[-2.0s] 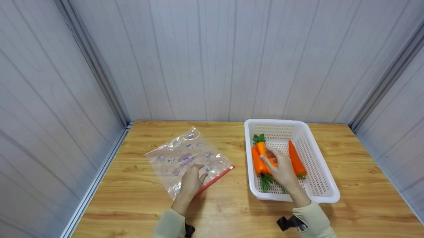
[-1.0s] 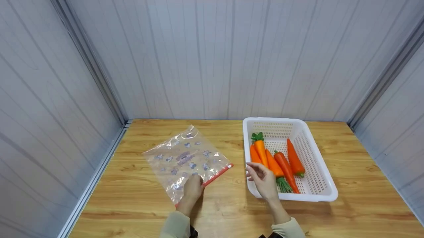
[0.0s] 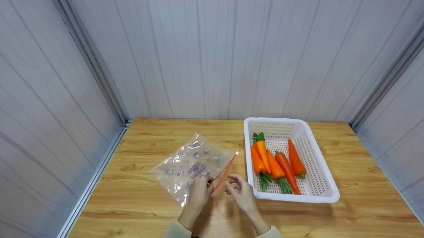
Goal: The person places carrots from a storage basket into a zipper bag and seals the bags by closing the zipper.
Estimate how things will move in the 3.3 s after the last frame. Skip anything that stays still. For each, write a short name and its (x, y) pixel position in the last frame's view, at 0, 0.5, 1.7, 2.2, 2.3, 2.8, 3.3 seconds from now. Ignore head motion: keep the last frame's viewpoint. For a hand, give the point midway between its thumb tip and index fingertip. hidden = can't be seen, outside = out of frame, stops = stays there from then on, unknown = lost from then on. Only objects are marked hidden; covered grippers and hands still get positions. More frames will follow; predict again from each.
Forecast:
clear zipper bag with red seal: (194, 169) (198, 173) (206, 177) stops
left hand: (210, 182) (215, 179) (204, 158) (210, 158) stops
right hand: (224, 178) (225, 176) (239, 176) (236, 170) (236, 166) (251, 151) (264, 146)

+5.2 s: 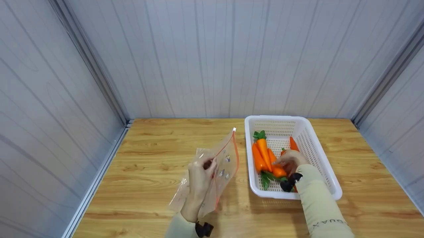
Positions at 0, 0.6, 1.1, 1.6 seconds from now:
orange carrot with green leaves: (276, 165) (275, 165) (276, 157) (275, 149)
right hand: (275, 160) (273, 164) (274, 156) (273, 147)

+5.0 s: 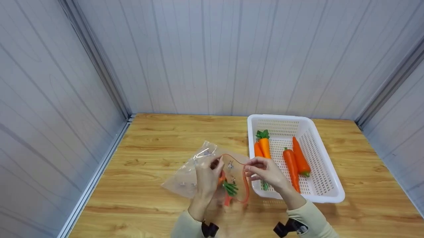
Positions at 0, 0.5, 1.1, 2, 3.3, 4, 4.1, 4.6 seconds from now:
orange carrot with green leaves: (222, 178) (216, 174) stops
red-orange carrot with short stem: (292, 169) (292, 169) (292, 169) (292, 169) (289, 169) (284, 161) (282, 159) (275, 165)
left hand: (220, 156) (214, 150) (213, 151) stops
right hand: (244, 166) (258, 161) (283, 163) (291, 172) (292, 178) (289, 168) (289, 167) (287, 171)

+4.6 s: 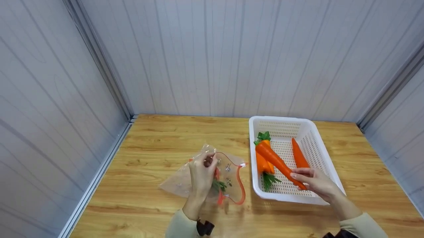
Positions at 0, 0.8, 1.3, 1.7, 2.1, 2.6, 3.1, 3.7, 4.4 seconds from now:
orange carrot with green leaves: (216, 177) (216, 177) (208, 173) (202, 174) stops
red-orange carrot with short stem: (278, 163) (257, 182) (237, 178) (229, 176) (223, 178) (220, 182) (206, 187) (200, 187) (198, 187)
right hand: (288, 173) (271, 191) (249, 186) (238, 183) (231, 184) (227, 181) (238, 175) (260, 147) (278, 132)

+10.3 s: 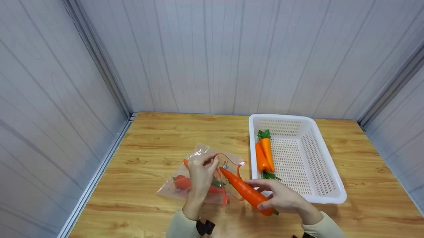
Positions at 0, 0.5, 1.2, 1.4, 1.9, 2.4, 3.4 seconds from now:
red-orange carrot with short stem: (247, 192) (234, 186) (219, 178) (217, 177) stops
right hand: (249, 193) (231, 181) (219, 169) (218, 170) (226, 169) (239, 153) (260, 124)

